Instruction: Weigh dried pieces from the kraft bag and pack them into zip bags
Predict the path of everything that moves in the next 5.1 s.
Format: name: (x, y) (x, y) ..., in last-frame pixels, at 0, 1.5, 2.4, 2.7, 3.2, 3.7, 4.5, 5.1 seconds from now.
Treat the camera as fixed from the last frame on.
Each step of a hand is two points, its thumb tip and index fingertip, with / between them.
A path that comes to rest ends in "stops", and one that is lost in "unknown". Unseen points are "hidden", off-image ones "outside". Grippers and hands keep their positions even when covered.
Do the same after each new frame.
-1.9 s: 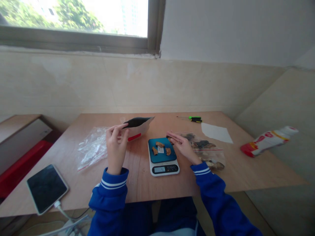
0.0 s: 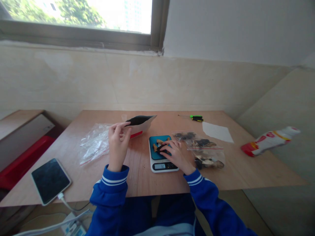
kraft paper bag with red label: (138, 127) (131, 135) (131, 134) (133, 134) (133, 126) (134, 126) (129, 134) (129, 135)
small dark dried piece: hidden hidden hidden (134, 128) (151, 136) (151, 140) stops
left hand: (130, 129)/(129, 124) (135, 144)/(139, 144) (136, 141)/(136, 129) (133, 137)/(131, 127) (123, 122)/(121, 119) (124, 127)/(125, 124) (134, 145)/(138, 144) (133, 145)/(135, 137)
right hand: (161, 151)/(161, 151) (129, 138)/(120, 136) (135, 141)/(132, 140) (141, 130)/(134, 132) (154, 136)/(150, 136) (155, 127)/(150, 130) (131, 143)/(121, 145) (126, 144)/(114, 145)

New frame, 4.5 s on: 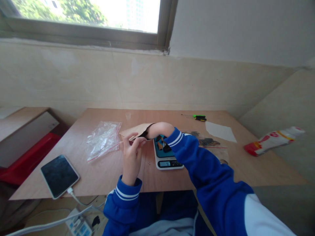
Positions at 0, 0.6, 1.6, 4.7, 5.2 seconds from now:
kraft paper bag with red label: (137, 132) (137, 133) (145, 128) (145, 134) (142, 133)
left hand: (142, 142)/(146, 141) (141, 142)/(143, 134) (135, 132)/(135, 125) (148, 150)/(150, 146) (146, 144)/(145, 140)
right hand: (138, 140)/(128, 142) (133, 141)/(121, 142) (171, 133)/(168, 128) (133, 140)/(125, 139) (145, 142)/(135, 143)

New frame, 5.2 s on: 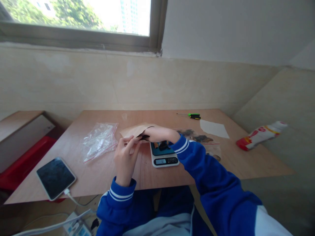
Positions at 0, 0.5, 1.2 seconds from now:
kraft paper bag with red label: (137, 132) (141, 127) (128, 122)
small tan dried piece: hidden (177, 135) (170, 143)
left hand: (141, 143)/(140, 138) (131, 128)/(130, 128) (120, 119)/(114, 107)
right hand: (140, 140)/(131, 141) (180, 136)/(178, 133) (181, 149)/(177, 143)

